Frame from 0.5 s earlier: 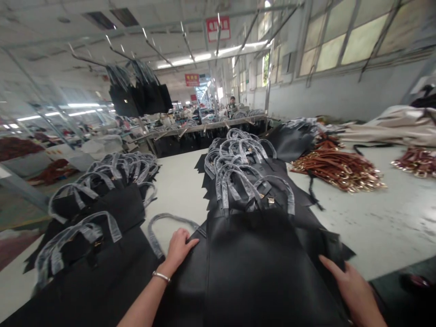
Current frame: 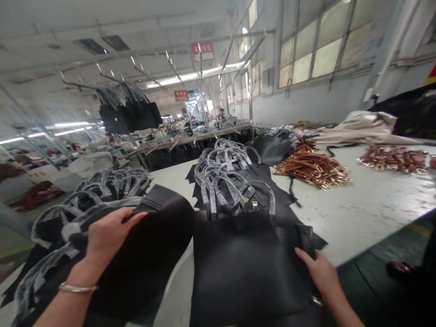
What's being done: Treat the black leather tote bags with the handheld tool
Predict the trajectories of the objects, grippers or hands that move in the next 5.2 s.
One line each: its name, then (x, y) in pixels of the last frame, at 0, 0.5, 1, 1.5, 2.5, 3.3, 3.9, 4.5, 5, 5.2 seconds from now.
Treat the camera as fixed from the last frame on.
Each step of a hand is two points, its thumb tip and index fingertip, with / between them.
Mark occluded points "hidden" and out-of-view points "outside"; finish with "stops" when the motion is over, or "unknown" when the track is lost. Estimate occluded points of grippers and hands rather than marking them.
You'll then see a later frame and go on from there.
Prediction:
black handheld tool with hose: (308, 254) (306, 251) (306, 258) (311, 272) (319, 261) (314, 243) (320, 252) (326, 202) (321, 258) (313, 251)
black leather tote bag with wrapped handle: (143, 259) (189, 263) (243, 269) (229, 237) stops
right hand: (297, 246)/(301, 252) (298, 246)/(301, 248) (299, 250)/(309, 240) (303, 262)/(302, 250) (302, 244)/(306, 249) (299, 231)/(302, 234) (304, 239)/(306, 242) (312, 193)/(314, 193) (302, 242)/(302, 242) (297, 237)/(298, 239)

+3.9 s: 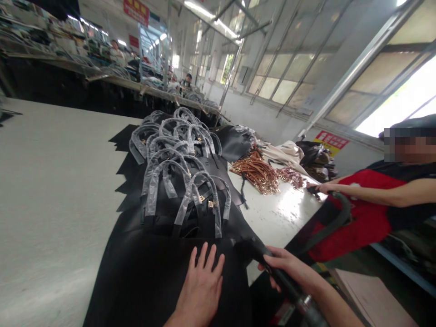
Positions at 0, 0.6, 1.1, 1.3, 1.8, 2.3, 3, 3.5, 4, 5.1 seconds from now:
black handheld tool with hose: (271, 268) (283, 216) (274, 276) (267, 267) (281, 260) (290, 271) (243, 285) (219, 284) (233, 266) (170, 273)
left hand: (213, 278)/(225, 257) (210, 273)/(225, 257) (214, 275)/(225, 257) (216, 276)/(225, 257) (214, 276)/(225, 257) (215, 275)/(225, 256) (182, 272)/(188, 265) (176, 277)/(184, 265) (167, 270)/(171, 255) (163, 267)/(169, 252)
right hand: (261, 254)/(257, 253) (275, 205)/(274, 205) (261, 260)/(254, 254) (257, 254)/(250, 250) (267, 245)/(262, 239) (278, 251)/(275, 252) (243, 296)/(235, 265) (213, 292)/(208, 262) (227, 290)/(229, 249) (167, 293)/(176, 249)

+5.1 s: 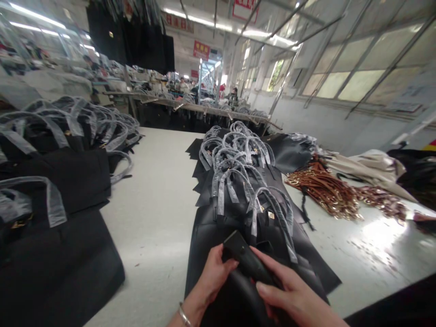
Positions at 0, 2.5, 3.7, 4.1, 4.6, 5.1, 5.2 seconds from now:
black handheld tool with hose: (253, 267) outside (362, 326) outside (355, 309) outside outside
black leather tote bag with wrapped handle: (242, 291) outside outside stops
left hand: (240, 260)/(242, 249) (305, 289)/(302, 286) (259, 309)/(275, 299) (255, 310)/(283, 302) (261, 303)/(281, 293) (238, 291)/(235, 282) (243, 300)/(239, 293)
right hand: (260, 283)/(252, 249) outside (350, 321)/(332, 287) (338, 316)/(319, 293) (342, 297)/(333, 273) outside/(309, 316) outside/(301, 320)

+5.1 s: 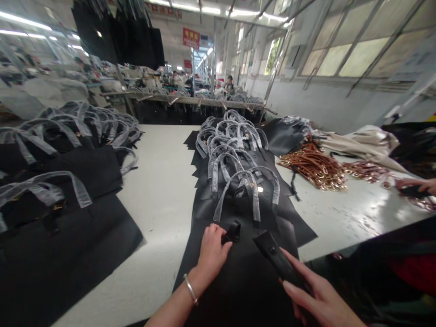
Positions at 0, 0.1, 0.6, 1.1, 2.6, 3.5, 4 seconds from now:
black handheld tool with hose: (281, 263) (274, 267) (272, 262) (275, 279) (285, 279) (273, 259) (253, 250)
left hand: (228, 242)/(226, 237) (232, 246)/(229, 243) (249, 260)/(249, 244) (254, 260)/(255, 246) (262, 258)/(261, 253) (222, 223)/(223, 216) (227, 270)/(236, 269)
right hand: (283, 278)/(281, 251) (277, 284)/(273, 254) (279, 283)/(268, 253) (283, 293)/(268, 261) (296, 303)/(283, 270) (273, 264)/(270, 246) (251, 250)/(250, 242)

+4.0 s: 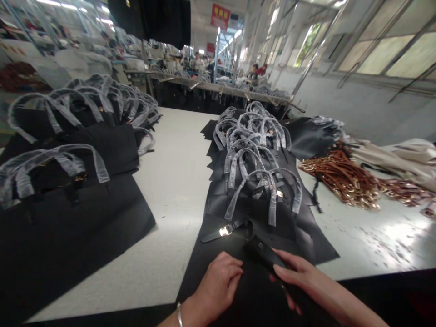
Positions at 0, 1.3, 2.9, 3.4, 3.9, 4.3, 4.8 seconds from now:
black handheld tool with hose: (272, 262) (236, 240) outside outside outside outside outside
black leather tote bag with wrapped handle: (245, 280) (245, 280) (213, 271) (204, 262) (86, 248) (138, 223) (138, 223)
black leather tote bag with wrapped handle: hidden hidden hidden hidden (269, 254) (286, 269) (239, 259)
left hand: (239, 275)/(249, 276) (240, 288)/(251, 295) (197, 210)/(192, 209) (185, 203)/(181, 197) (142, 191)/(134, 173) (266, 251)/(268, 233) (222, 218)/(226, 204)
right hand: (273, 263)/(266, 250) (226, 236)/(226, 219) outside unknown

